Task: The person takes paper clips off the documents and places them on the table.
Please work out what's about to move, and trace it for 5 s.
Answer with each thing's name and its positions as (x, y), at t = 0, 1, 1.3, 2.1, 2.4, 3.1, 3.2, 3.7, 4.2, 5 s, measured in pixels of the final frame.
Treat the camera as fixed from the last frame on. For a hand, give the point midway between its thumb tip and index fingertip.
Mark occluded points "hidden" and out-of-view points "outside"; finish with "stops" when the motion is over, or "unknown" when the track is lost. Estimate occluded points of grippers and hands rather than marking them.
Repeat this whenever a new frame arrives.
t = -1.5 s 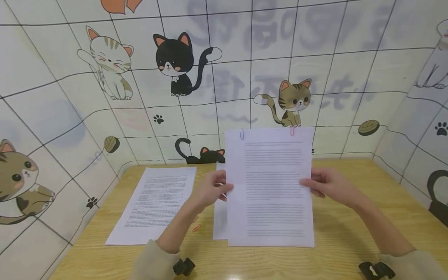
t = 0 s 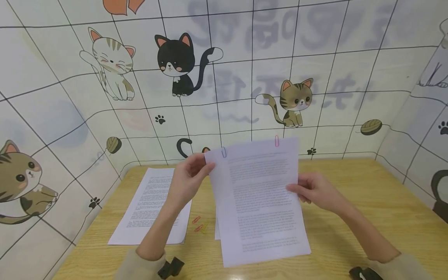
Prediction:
stack of printed white pages: (259, 201) (260, 211) (261, 213) (263, 212) stops
blue paper clip: (224, 152) (216, 170) (216, 170) (208, 161) (203, 160) (202, 172) (201, 176) (200, 190) (198, 206) (198, 219)
pink paper clip: (277, 141) (269, 152) (269, 153) (272, 151) stops
left hand: (217, 163) (218, 167) (217, 167) (208, 159) (204, 158) (204, 169) (204, 171) (204, 186) (203, 201) (203, 215)

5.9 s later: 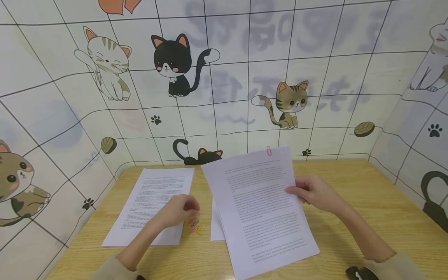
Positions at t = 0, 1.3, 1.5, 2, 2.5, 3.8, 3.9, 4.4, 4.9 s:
pink paper clip: (269, 151) (269, 148) (270, 148) (268, 150) (267, 152) (268, 159) (268, 159) (267, 160) (260, 151)
left hand: (200, 212) (208, 176) (211, 172) (222, 165) (237, 158) (270, 156) (271, 156) (270, 157) (261, 149)

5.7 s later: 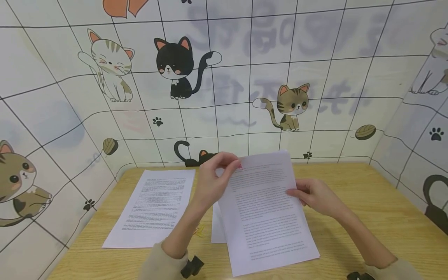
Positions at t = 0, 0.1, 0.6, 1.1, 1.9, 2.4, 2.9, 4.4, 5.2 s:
pink paper clip: (240, 166) (237, 168) (228, 179) (216, 191) (201, 207) (198, 215) (200, 218) stops
left hand: (243, 164) (241, 165) (231, 175) (220, 188) (205, 204) (202, 210) (205, 215) (205, 202) (218, 193)

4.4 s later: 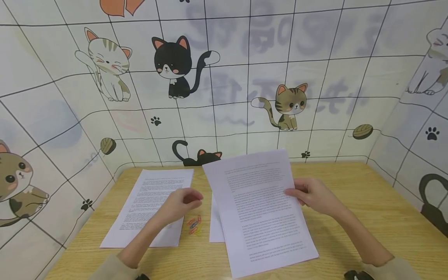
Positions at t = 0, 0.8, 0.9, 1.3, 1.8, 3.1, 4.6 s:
stack of printed white pages: (261, 212) (260, 208) (260, 207) (259, 199) (260, 194) (277, 181) (313, 184)
left hand: (204, 201) (216, 192) (218, 194) (222, 200) (224, 199) (244, 186) (281, 190)
right hand: (287, 194) (287, 190) (287, 189) (288, 186) (290, 183) (310, 178) (340, 173)

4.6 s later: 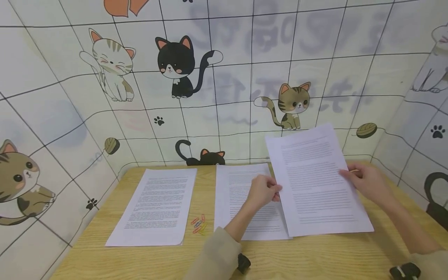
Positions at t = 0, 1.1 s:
stack of printed white pages: (316, 183) (331, 198)
left hand: (284, 190) (295, 198)
right hand: (344, 172) (356, 185)

